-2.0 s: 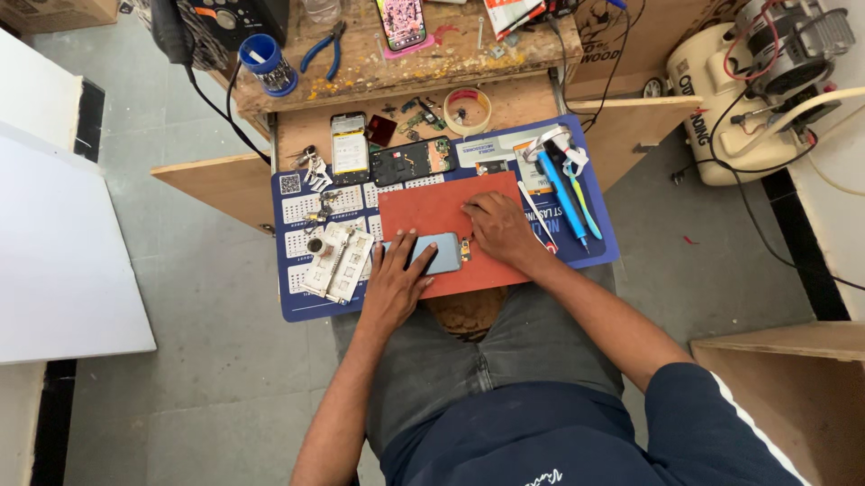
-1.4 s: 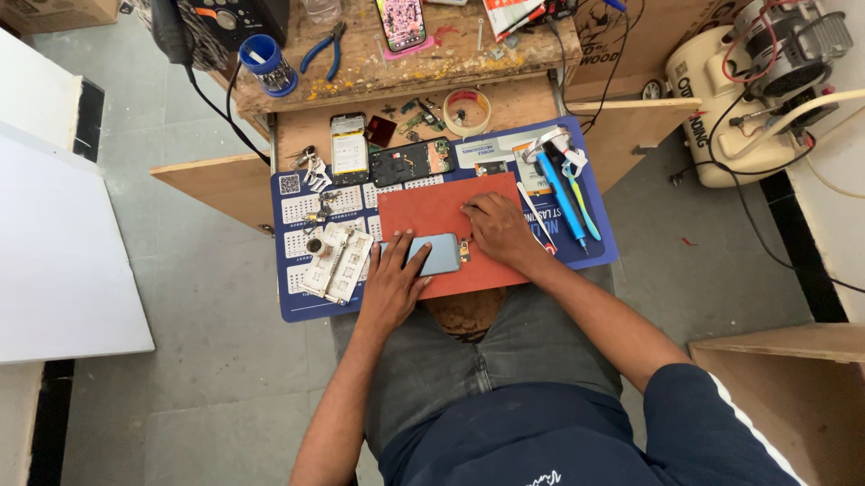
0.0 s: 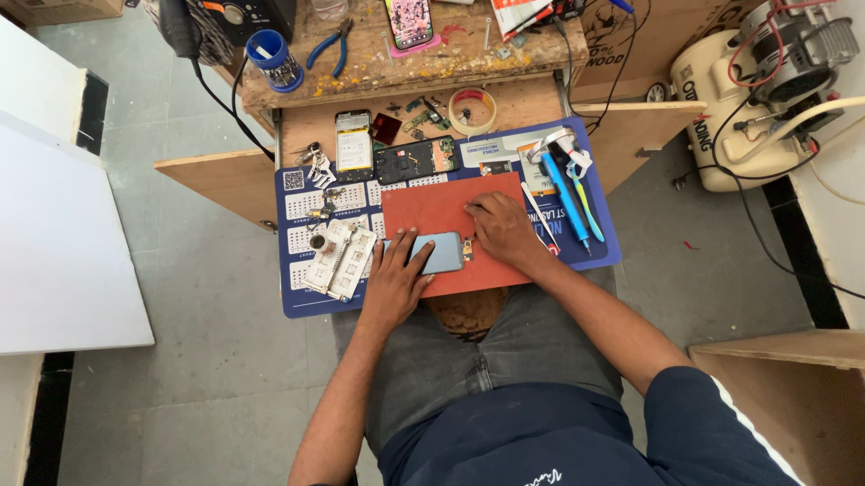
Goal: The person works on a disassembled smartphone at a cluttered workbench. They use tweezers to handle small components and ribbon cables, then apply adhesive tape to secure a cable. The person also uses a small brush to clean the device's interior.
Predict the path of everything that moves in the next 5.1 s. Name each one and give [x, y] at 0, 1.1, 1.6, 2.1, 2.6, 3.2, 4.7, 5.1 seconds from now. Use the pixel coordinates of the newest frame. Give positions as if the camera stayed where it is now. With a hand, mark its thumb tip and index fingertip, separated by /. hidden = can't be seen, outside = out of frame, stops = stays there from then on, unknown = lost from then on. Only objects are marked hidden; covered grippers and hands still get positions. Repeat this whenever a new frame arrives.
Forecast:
light blue phone screen with ribbon cable: [419, 255] [417, 261] [416, 259] [416, 258] [413, 251] [407, 239] stops
left hand: [431, 277]/[430, 243] [459, 287]/[454, 241] [439, 283]/[430, 243] [436, 278]/[431, 244] [429, 269]/[431, 243] [419, 258]/[415, 236] [433, 266]/[430, 236] [432, 268]/[431, 237]

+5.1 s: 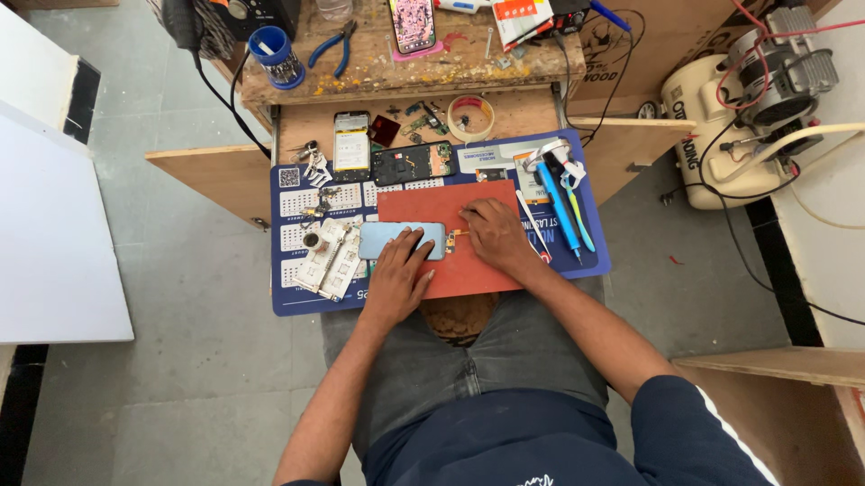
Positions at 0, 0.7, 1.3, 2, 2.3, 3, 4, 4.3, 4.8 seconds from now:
left hand: [430, 273]/[430, 242] [450, 287]/[444, 242] [452, 287]/[447, 246] [451, 287]/[446, 246] [452, 286]/[447, 245] [448, 287]/[443, 248] [438, 292]/[436, 253] stops

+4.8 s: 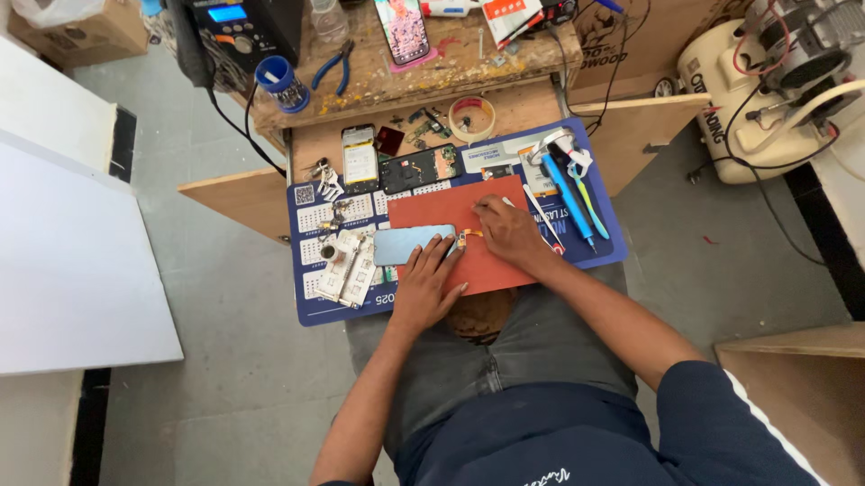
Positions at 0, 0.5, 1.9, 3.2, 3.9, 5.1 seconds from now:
blue plastic cup: [283, 85] [283, 85] [283, 85] hidden [274, 62] [432, 254]
metal tweezers: [495, 204] [492, 203] [486, 203] [522, 210] stops
left hand: [465, 285]/[459, 247] [464, 285]/[458, 248] [473, 287]/[471, 245] [329, 146]/[274, 117] [306, 77]/[260, 57] [453, 272]/[430, 239]

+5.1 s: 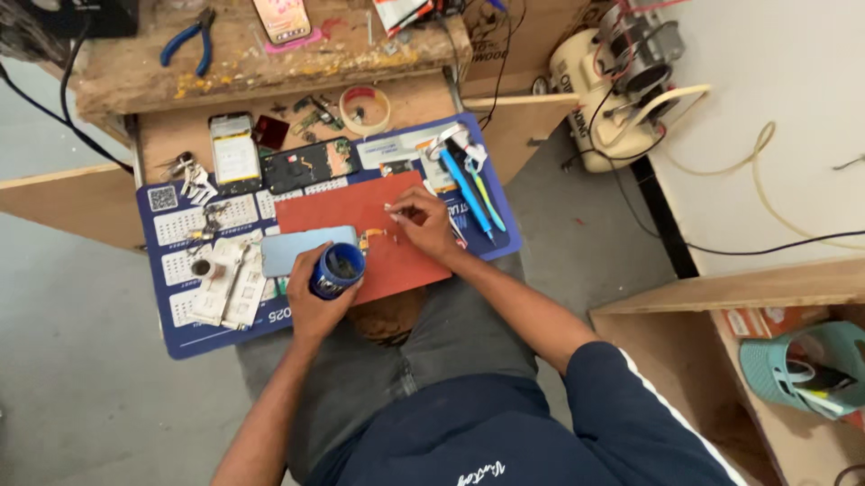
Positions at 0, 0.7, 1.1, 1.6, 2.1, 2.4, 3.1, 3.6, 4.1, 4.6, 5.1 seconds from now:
blue plastic cup: [337, 270] [320, 269] [313, 269] [325, 273] [317, 274] stops
small metal blade: [397, 212] [361, 258] [368, 237] [362, 239] [400, 206] [365, 232] [349, 255] [348, 263] [353, 252] [382, 210] [353, 246]
left hand: [358, 279]/[330, 245] [342, 277]/[316, 244] [337, 278]/[310, 244] [341, 279]/[303, 250] [332, 280]/[294, 257] [334, 277]/[298, 254] [329, 276]/[299, 256] [330, 275]/[301, 256] [327, 275]/[298, 256] [328, 276]/[294, 256] [330, 283]/[298, 256]
right hand: [390, 213]/[392, 208] [382, 255]/[365, 254] [374, 238]/[362, 224] [373, 240]/[362, 236] [407, 210]/[398, 204] [378, 234]/[367, 226] [359, 258]/[358, 251] [358, 265]/[352, 257] [365, 249]/[362, 245] [395, 212]/[392, 214] [367, 246]/[361, 240]

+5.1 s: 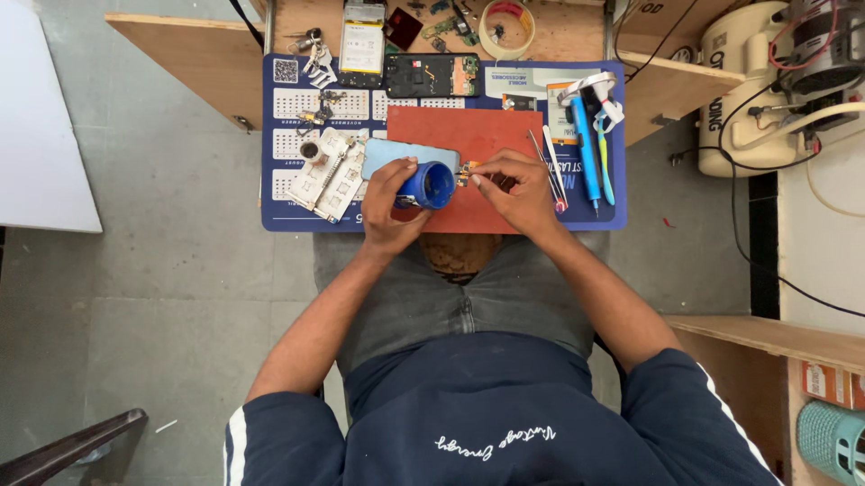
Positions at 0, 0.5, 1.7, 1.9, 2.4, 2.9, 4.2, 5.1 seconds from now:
blue plastic cup: [426, 186] outside outside stops
small metal blade: [464, 174] [478, 162] [484, 160] [487, 159] [478, 165] [472, 164] stops
left hand: [429, 204]/[412, 167] outside [423, 109]/[424, 80] [453, 194]/[451, 163] [461, 216]/[459, 174] [453, 216]/[450, 176] [439, 204]/[429, 162] [438, 203]/[429, 161]
right hand: [477, 178]/[474, 170] [483, 161]/[480, 160] [487, 159]/[486, 159] [493, 161]/[492, 157] [484, 170]/[486, 166] [480, 170]/[482, 164] stops

